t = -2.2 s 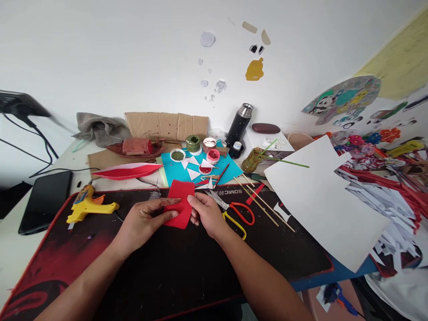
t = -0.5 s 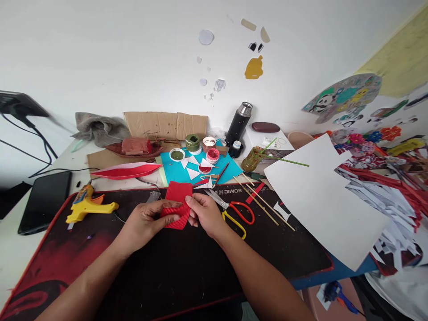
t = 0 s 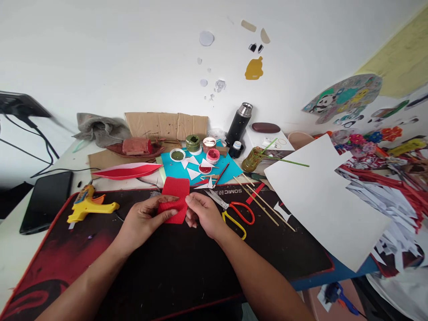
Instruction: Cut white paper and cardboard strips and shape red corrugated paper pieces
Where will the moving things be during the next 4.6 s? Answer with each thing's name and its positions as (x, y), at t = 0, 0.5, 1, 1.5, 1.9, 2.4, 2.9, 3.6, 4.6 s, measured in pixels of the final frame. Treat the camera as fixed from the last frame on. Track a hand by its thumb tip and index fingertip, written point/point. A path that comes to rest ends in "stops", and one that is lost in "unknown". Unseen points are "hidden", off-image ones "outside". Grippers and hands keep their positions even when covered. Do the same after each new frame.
red corrugated paper piece: (174, 201) (175, 201) (174, 201) (175, 203) (176, 198) (179, 194) (182, 197) (176, 192) (176, 191)
left hand: (178, 211)/(178, 202) (179, 211)/(180, 199) (179, 209)/(177, 198) (179, 208)/(176, 200) (177, 205)/(174, 187) (172, 201)/(172, 199) (169, 201)/(168, 205) (157, 192)/(153, 203) (157, 192)/(157, 201)
right hand: (185, 196)/(189, 208) (181, 200)/(184, 206) (180, 202)/(183, 208) (180, 202)/(184, 208) (181, 200)/(183, 205) (185, 197)/(186, 204) (193, 191)/(196, 202) (202, 183)/(200, 198) (198, 185)/(199, 202)

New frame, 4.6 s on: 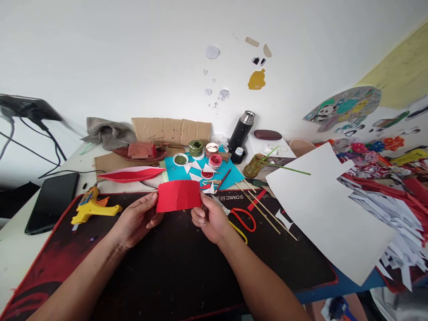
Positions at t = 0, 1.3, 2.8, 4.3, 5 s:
red corrugated paper piece: (179, 195) (181, 213) (180, 212) (176, 210) (170, 202)
left hand: (161, 196)/(160, 205) (174, 221)/(174, 228) (167, 213)/(168, 189) (179, 217)/(176, 220) (170, 205)/(173, 207)
right hand: (200, 190)/(201, 207) (191, 204)/(180, 200) (177, 217)/(175, 206) (167, 230)/(174, 197) (180, 207)/(180, 203)

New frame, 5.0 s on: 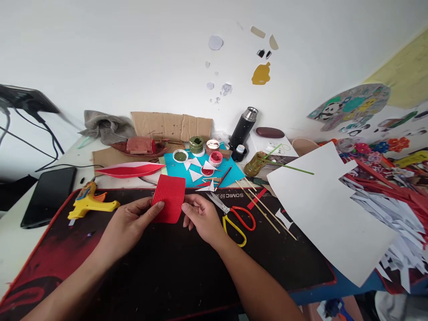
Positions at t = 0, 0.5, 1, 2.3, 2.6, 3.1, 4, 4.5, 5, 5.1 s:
red corrugated paper piece: (169, 199) (172, 204) (172, 209) (172, 219) (176, 214) (174, 212) (164, 210) (169, 214) (133, 201) (141, 206)
left hand: (169, 203)/(171, 204) (176, 208)/(178, 205) (173, 207)/(179, 206) (170, 213)/(167, 221) (173, 222)/(175, 223) (170, 220)/(168, 220) (152, 202)/(150, 197) (159, 208)/(152, 201) (123, 200)/(110, 197) (131, 205)/(121, 201)
right hand: (179, 204)/(179, 200) (177, 207)/(179, 213) (176, 209)/(176, 212) (188, 197)/(185, 205) (193, 192)/(191, 200) (192, 194)/(189, 203) (190, 196)/(188, 207) (192, 198)/(190, 204) (180, 207)/(179, 197) (174, 215)/(176, 195)

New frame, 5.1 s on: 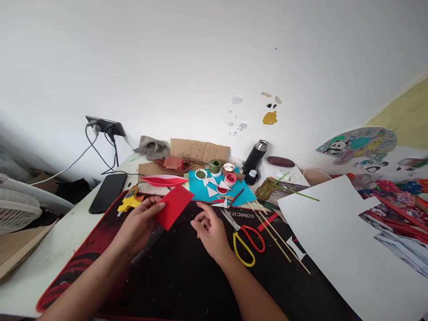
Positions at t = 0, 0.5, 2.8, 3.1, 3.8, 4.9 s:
red corrugated paper piece: (173, 206) (195, 218) (195, 215) (194, 214) (191, 216) (193, 205)
red and white paper boat hull: (165, 181) (165, 181) (188, 225) (189, 225) hidden (186, 217)
left hand: (167, 203)/(160, 200) (171, 201)/(173, 205) unknown
right hand: (194, 220)/(196, 204) (196, 214)/(192, 210) (204, 211)/(193, 206) (205, 211)/(196, 209) (204, 211)/(200, 209) (192, 216)/(195, 193)

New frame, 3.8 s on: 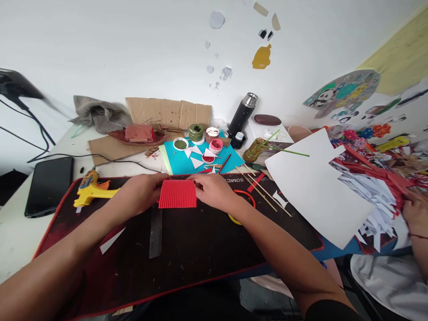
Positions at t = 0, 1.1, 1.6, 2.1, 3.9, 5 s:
red corrugated paper piece: (178, 193) (178, 182) (177, 183) (179, 182) (179, 185) (177, 194)
red and white paper boat hull: hidden (172, 194) (172, 197) (175, 195) (176, 194) (178, 201)
left hand: (168, 188)/(173, 188) (163, 180)/(166, 182) (164, 185)/(169, 187) (168, 184)/(171, 185) (164, 184)/(169, 186) (168, 187)/(177, 183)
right hand: (192, 185)/(187, 184) (179, 194)/(177, 168) (182, 191)/(179, 172) (183, 189)/(182, 170) (192, 193)/(188, 180) (193, 193)/(185, 189)

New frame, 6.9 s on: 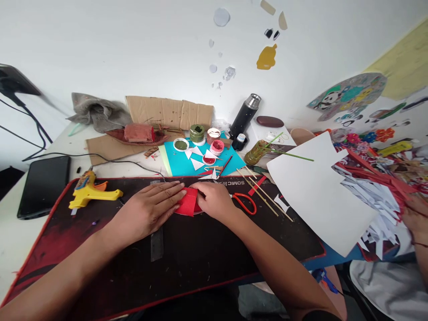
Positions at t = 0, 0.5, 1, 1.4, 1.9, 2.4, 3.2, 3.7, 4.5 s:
red corrugated paper piece: (185, 201) (187, 201) (187, 194) (183, 188) (176, 177) (185, 183) (189, 177) stops
left hand: (176, 207)/(193, 193) (180, 206)/(194, 188) (171, 196)/(168, 187) (178, 189)/(177, 187) (163, 168)/(167, 163) (170, 169)/(170, 163) (178, 175)/(172, 171) (181, 179)/(175, 172) (175, 174)/(171, 178)
right hand: (197, 192)/(187, 189) (200, 192)/(189, 186) (200, 192)/(191, 186) (193, 191)/(187, 185) (193, 178)/(189, 174) (205, 169)/(203, 175) (210, 171)/(209, 177) (210, 171)/(210, 177) (208, 172)/(206, 174)

